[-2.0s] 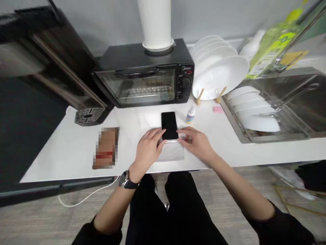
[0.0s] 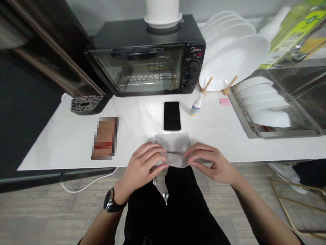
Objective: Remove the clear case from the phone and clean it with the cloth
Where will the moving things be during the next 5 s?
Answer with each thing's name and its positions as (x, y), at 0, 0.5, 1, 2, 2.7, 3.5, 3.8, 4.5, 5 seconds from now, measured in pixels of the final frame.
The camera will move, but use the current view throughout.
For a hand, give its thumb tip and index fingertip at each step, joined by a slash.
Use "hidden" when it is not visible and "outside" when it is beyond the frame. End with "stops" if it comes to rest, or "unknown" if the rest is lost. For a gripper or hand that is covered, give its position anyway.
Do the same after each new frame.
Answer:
small white spray bottle: (197, 105) (197, 105) (197, 105) (196, 106) (197, 117) (205, 108) (206, 106) (214, 107) hidden
small clear bottle cap: (201, 97) (201, 97) (201, 97) (199, 99) (192, 115) (192, 103) (196, 108) (190, 107) (185, 107)
left hand: (167, 166)/(165, 162) (167, 156)/(168, 135) (168, 147)/(168, 129) (166, 155)/(169, 136) (191, 118)/(188, 111) (193, 106)/(194, 103) (195, 108)/(197, 105) (173, 123)/(175, 114) (168, 160)/(166, 130)
right hand: (190, 163)/(187, 164) (183, 151)/(179, 134) (183, 143)/(178, 126) (190, 107)/(192, 99) (190, 122)/(189, 116) (199, 112)/(196, 109) (200, 108)/(201, 106) (204, 110)/(206, 92) (182, 141)/(173, 135)

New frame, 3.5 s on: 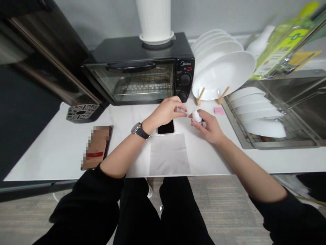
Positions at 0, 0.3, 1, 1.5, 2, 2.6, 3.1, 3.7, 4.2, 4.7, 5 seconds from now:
small white spray bottle: (198, 118) (199, 117) (205, 117) hidden hidden hidden (200, 110) (200, 110) (198, 108) stops
small clear bottle cap: (185, 113) (190, 117) (184, 117) (178, 117) (178, 117) (178, 117) (180, 112) (182, 107) (193, 94) (201, 101) (201, 100)
left hand: (187, 116)/(188, 113) (190, 117)/(191, 115) (164, 133)/(167, 125) (160, 172)/(159, 140) (160, 172)/(159, 140) (159, 172)/(159, 141) (175, 147)/(176, 130) (181, 111)/(185, 109) (191, 97)/(193, 93) (198, 105)/(206, 99) (199, 111)/(201, 105)
right hand: (191, 123)/(190, 119) (192, 118)/(194, 116) (196, 121)/(198, 103) (174, 152)/(166, 145) (181, 146)/(170, 143) (180, 144)/(168, 145) (192, 113)/(202, 91) (190, 115)/(192, 107) (187, 114)/(186, 107) (187, 114)/(190, 102) (209, 98)/(205, 91)

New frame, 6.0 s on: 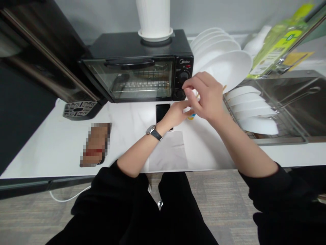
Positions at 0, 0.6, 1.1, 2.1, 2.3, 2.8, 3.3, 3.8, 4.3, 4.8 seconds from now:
black smartphone: (163, 114) (164, 113) (163, 111) (162, 106) (162, 105) (165, 114) (164, 115) (166, 113) (166, 112) (163, 112)
clear phone case: (163, 115) (164, 114) (163, 111) (163, 107) (162, 106) (166, 114) (165, 115) (166, 114) (167, 115) (164, 116)
left hand: (194, 109)/(196, 105) (159, 114)/(157, 103) (164, 120)/(160, 103) (162, 113)/(162, 99) (161, 114)/(162, 98) (161, 118)/(169, 103) (162, 118)/(170, 104) (164, 117)/(171, 102) (172, 126)/(171, 102) (171, 123)/(169, 102)
right hand: (186, 91)/(181, 92) (157, 128)/(164, 131) (170, 109)/(175, 120) (168, 109)/(162, 102) (169, 108)/(163, 102) (177, 97)/(173, 110) (173, 102)/(172, 114) (177, 99)/(172, 113) (171, 107)/(171, 111) (171, 121)/(167, 108)

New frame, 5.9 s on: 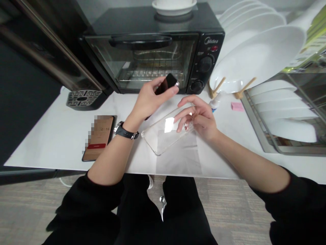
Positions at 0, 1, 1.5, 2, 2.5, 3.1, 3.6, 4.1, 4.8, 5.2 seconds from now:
grey cleaning cloth: (177, 155) (177, 155) (177, 155) (177, 155) (177, 155) (177, 155) (177, 151) (203, 123) (181, 105) (186, 103)
black smartphone: (165, 87) (180, 114) (179, 114) (179, 114) (176, 116) stops
clear phone case: (169, 130) (171, 123) (171, 123) (171, 124) (172, 124) (170, 118) (172, 113) (176, 117) (173, 117) (175, 119)
left hand: (180, 87)/(172, 88) (189, 122)/(189, 111) (188, 121)/(188, 111) (187, 119)/(186, 111) (177, 90)/(190, 120) (179, 96)/(194, 108) (177, 95)/(192, 97) (180, 94)/(196, 101) (177, 91)/(193, 100) (180, 93)/(195, 104)
right hand: (190, 122)/(180, 106) (192, 119)/(186, 100) (192, 118)/(187, 100) (192, 119)/(185, 102) (194, 120)/(186, 101) (202, 114)/(192, 105) (187, 149)/(185, 138) (205, 118)/(206, 118) (185, 106)/(176, 104) (191, 102)/(181, 96)

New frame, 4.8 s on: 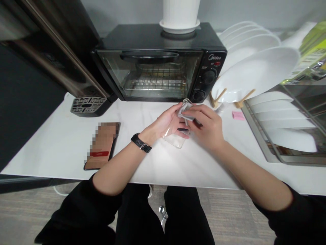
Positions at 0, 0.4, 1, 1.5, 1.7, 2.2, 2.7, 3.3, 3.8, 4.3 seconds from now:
grey cleaning cloth: (187, 116) (191, 113) (171, 130) (177, 125) (187, 114) (182, 118) (166, 133) (179, 122) (194, 116) (178, 123)
clear phone case: (177, 125) (179, 127) (176, 111) (174, 109) (181, 119) (183, 124) (172, 109) (177, 112) (182, 130) (180, 118)
left hand: (183, 101)/(197, 109) (185, 103)/(199, 113) (169, 89)/(183, 89) (164, 85)/(180, 85) (178, 95)/(191, 97) (182, 99)/(197, 101) (161, 87)/(175, 86) (168, 89)/(184, 90) (187, 101)/(202, 110) (179, 95)/(193, 96)
right hand: (190, 116)/(181, 114) (196, 111)/(186, 106) (175, 131)/(168, 132) (183, 123)/(176, 126) (192, 114)/(184, 113) (185, 116)/(179, 113) (172, 135)/(166, 135) (183, 121)/(175, 121) (194, 111)/(186, 106) (179, 123)/(174, 120)

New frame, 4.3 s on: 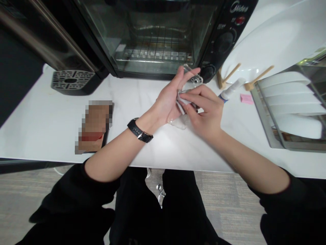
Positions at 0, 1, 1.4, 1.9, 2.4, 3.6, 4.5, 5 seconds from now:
grey cleaning cloth: (183, 100) (182, 102) (197, 90) (191, 96) (177, 111) (190, 97) (181, 113) (173, 116)
clear phone case: (183, 97) (178, 83) (184, 104) (187, 103) (181, 92) (185, 95) (183, 95) (174, 86)
left hand: (185, 64)/(201, 69) (168, 51)/(188, 52) (193, 71)/(211, 82) (185, 73)/(204, 75) (174, 65)/(191, 64) (185, 64)/(208, 66) (178, 66)/(197, 69) (163, 58)/(180, 59)
right hand: (183, 101)/(177, 98) (189, 99)/(177, 100) (203, 87)/(192, 84) (189, 95)/(183, 92) (177, 113)/(172, 108) (194, 94)/(186, 90) (178, 109)/(173, 105) (177, 117)/(170, 117)

